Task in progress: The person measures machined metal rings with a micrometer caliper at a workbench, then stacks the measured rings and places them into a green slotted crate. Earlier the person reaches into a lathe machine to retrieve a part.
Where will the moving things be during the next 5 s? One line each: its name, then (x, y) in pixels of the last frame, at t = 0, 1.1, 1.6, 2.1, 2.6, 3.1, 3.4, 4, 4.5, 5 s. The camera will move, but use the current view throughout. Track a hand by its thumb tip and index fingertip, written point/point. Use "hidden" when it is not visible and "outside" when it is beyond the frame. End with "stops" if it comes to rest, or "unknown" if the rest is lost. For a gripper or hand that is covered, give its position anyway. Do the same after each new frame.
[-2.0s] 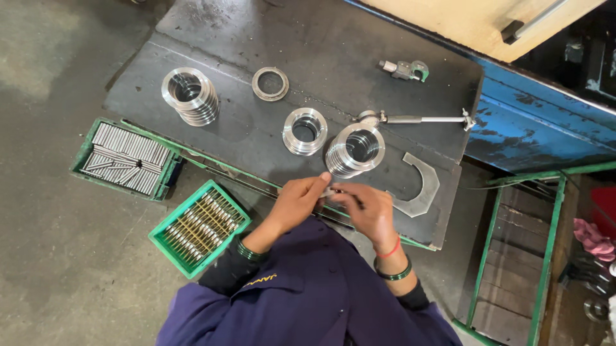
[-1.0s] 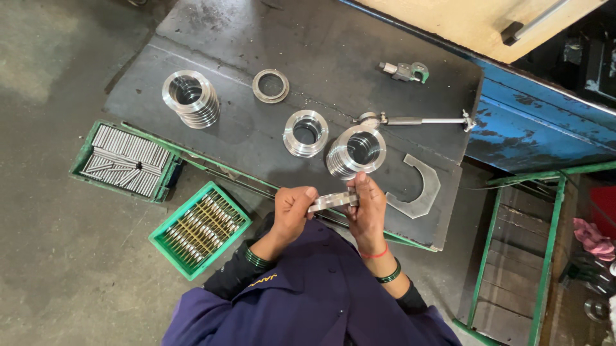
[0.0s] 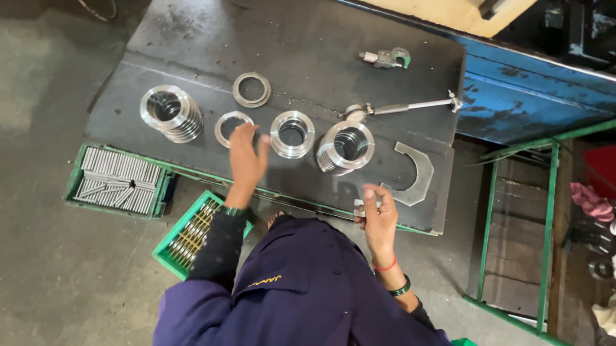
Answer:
small flat steel snap gauge: (362, 209) (354, 198) (347, 201) (365, 202) (358, 203) (361, 208) (364, 210) (367, 192) (338, 190) (347, 188)
machined steel ring: (292, 132) (270, 142) (328, 202) (331, 206) (331, 206) (338, 203) (345, 206) (339, 199) (302, 177) (161, 101)
left hand: (271, 139)/(261, 126) (271, 133)/(276, 146) (322, 192)/(314, 208) (314, 195)/(309, 215) (310, 194)/(313, 213) (328, 188)/(320, 207) (334, 197)/(321, 209) (325, 191)/(317, 211) (275, 162)/(281, 178) (193, 110)/(181, 109)
right hand: (368, 192)/(366, 189) (352, 186)/(354, 184) (344, 186)/(349, 194) (364, 185)/(364, 197) (359, 187)/(353, 191) (346, 206)/(349, 196) (365, 196)/(363, 197) (375, 176)/(366, 183) (346, 168)/(340, 179) (355, 172)/(346, 180)

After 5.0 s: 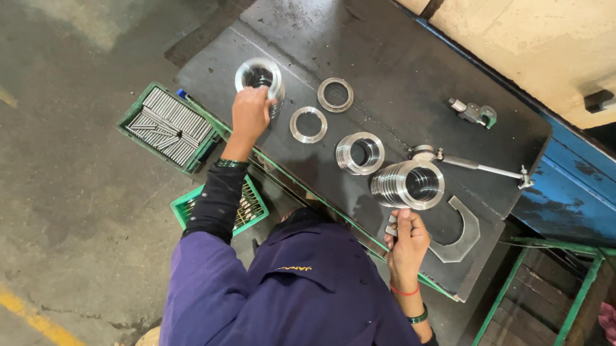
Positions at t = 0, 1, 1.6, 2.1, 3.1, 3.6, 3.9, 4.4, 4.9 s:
small flat steel snap gauge: (393, 224) (391, 219) (415, 227) (414, 242) (422, 244) (388, 226) (382, 238) (396, 239) (391, 231)
machined steel ring: (308, 125) (323, 155) (388, 216) (390, 226) (391, 236) (388, 239) (366, 219) (305, 130) (308, 133)
left hand: (277, 95)/(268, 91) (324, 127)/(328, 149) (379, 204)/(363, 215) (378, 211)/(364, 228) (381, 224)/(366, 238) (363, 225)/(371, 241) (350, 202)/(347, 212) (320, 139)/(317, 130) (362, 165)/(361, 160)
right hand: (407, 212)/(394, 216) (394, 209)/(393, 212) (420, 204)/(417, 215) (422, 226)/(415, 214) (430, 227)/(420, 233) (407, 218)/(392, 227) (402, 217)/(389, 227) (412, 223)/(398, 229) (396, 222)/(395, 219)

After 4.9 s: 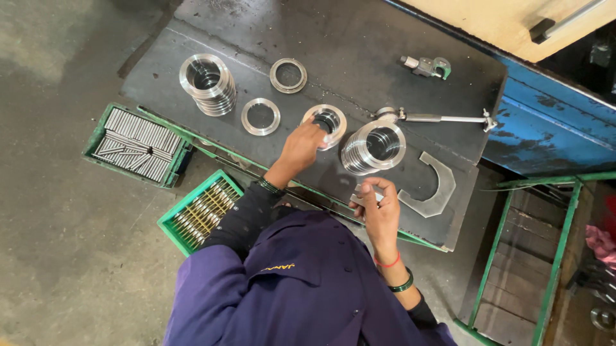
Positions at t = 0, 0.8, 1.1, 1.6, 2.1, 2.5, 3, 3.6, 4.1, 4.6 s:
small flat steel snap gauge: (364, 196) (381, 189) (389, 204) (387, 207) (370, 215) (379, 215) (375, 203) (359, 201) (371, 199) (334, 199)
machined steel ring: (323, 126) (355, 183) (357, 199) (356, 206) (346, 203) (349, 203) (347, 202) (343, 191) (262, 112) (264, 114)
left hand: (326, 138)/(324, 134) (348, 173)/(337, 187) (347, 186)/(328, 201) (339, 190)/(330, 209) (324, 182)/(323, 204) (350, 186)/(341, 207) (344, 189)/(332, 206) (322, 176)/(321, 200) (287, 113)/(278, 116) (266, 111)/(302, 94)
right hand: (367, 185)/(366, 183) (384, 170)/(381, 177) (397, 183)/(391, 191) (396, 189)/(387, 196) (362, 207)/(359, 198) (359, 202)/(363, 200) (377, 186)/(373, 192) (367, 180)/(358, 189) (381, 183)/(371, 190) (333, 186)/(334, 167)

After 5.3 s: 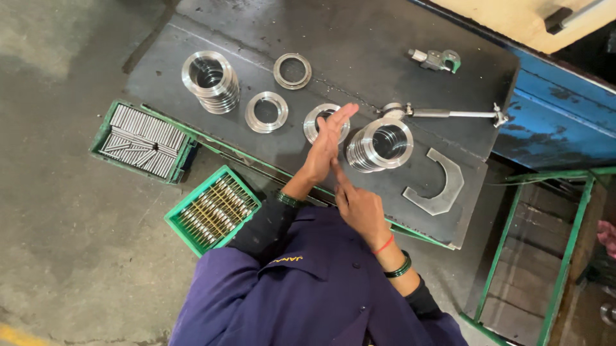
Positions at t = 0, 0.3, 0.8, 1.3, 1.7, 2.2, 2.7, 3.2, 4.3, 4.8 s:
small flat steel snap gauge: hidden hidden hidden (370, 180) (381, 191) (379, 204) (399, 207) (411, 210) (372, 210) (376, 189)
machined steel ring: (325, 124) (325, 124) (326, 122) (346, 171) (348, 186) (349, 182) (359, 195) (382, 211) (263, 107) (264, 109)
left hand: (319, 121)/(348, 107) (313, 122)/(347, 107) (346, 136)/(336, 128) (341, 159)/(335, 173) (347, 177)/(338, 191) (333, 177)/(328, 198) (362, 184)/(351, 204) (375, 201)/(359, 216) (291, 124)/(286, 103) (325, 127)/(320, 126)
right hand: (340, 188)/(339, 166) (346, 189)/(345, 168) (350, 189)/(351, 180) (371, 166)/(373, 168) (381, 170)/(378, 178) (376, 189)/(373, 184) (387, 195)/(393, 192) (422, 194)/(414, 203) (376, 192)/(371, 200) (372, 179)/(377, 177)

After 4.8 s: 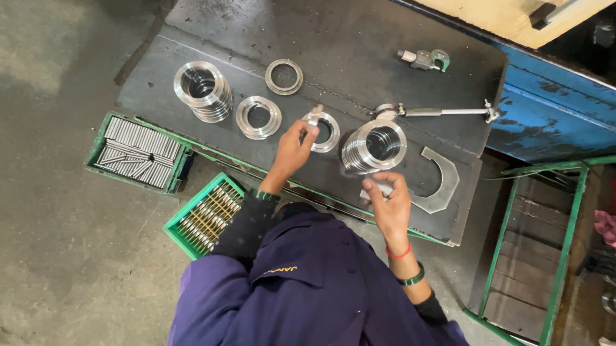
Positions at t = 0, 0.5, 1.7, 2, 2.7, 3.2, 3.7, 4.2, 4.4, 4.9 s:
small flat steel snap gauge: (373, 190) (370, 184) (375, 190) (372, 186) (353, 191) (364, 199) (362, 201) (365, 190) (370, 191) (383, 192)
machined steel ring: (312, 123) (346, 183) (337, 192) (341, 191) (334, 181) (255, 109) stops
machined steel ring: (321, 133) (321, 133) (321, 133) (321, 133) (321, 133) (321, 133) (317, 131) (323, 161) (345, 189) (353, 192)
left hand: (320, 131)/(314, 130) (341, 173)/(333, 188) (329, 175)/(321, 194) (324, 178)/(317, 199) (305, 168)/(309, 186) (273, 115)/(266, 111) (324, 149)/(325, 136) (327, 148)/(324, 164) (350, 178)/(339, 192) (342, 180)/(330, 198)
right hand: (368, 181)/(374, 178) (368, 163)/(371, 169) (376, 170)/(371, 177) (381, 164)/(372, 173) (361, 164)/(354, 182) (372, 180)/(360, 191) (373, 183)/(361, 193) (371, 173)/(364, 178) (371, 171)/(371, 175) (397, 172)/(386, 180)

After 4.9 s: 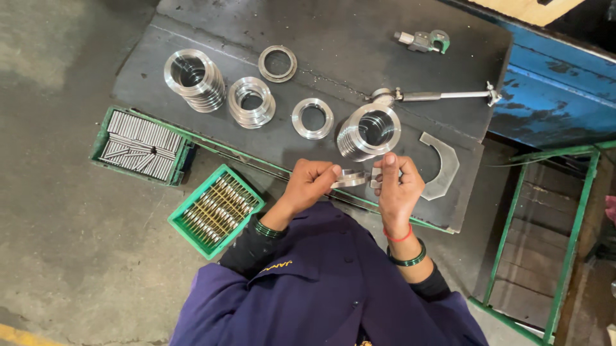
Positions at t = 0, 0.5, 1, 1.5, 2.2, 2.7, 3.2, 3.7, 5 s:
small flat steel snap gauge: (378, 179) (380, 184) (383, 190) (375, 183) (371, 191) (367, 194) (371, 189) (367, 185) hidden
machined steel ring: (346, 179) (355, 180) (358, 188) (348, 178) (246, 86) (249, 98) stops
machined steel ring: (312, 118) (312, 118) (312, 118) (312, 118) (312, 118) (312, 118) (297, 124) (351, 181) (357, 184)
left hand: (336, 167)/(324, 185) (348, 171)/(345, 189) (355, 182)/(340, 196) (333, 169)/(328, 192) (271, 97)/(259, 97) (316, 135)/(313, 111) (305, 111)/(307, 126) (353, 176)/(346, 190) (347, 172)/(347, 190)
right hand: (392, 157)/(382, 166) (366, 181)/(366, 171) (389, 171)/(383, 177) (388, 165)/(375, 175) (381, 172)/(369, 182) (375, 176)/(366, 184) (373, 173)/(370, 175) (371, 166)/(372, 168) (376, 184)/(376, 175)

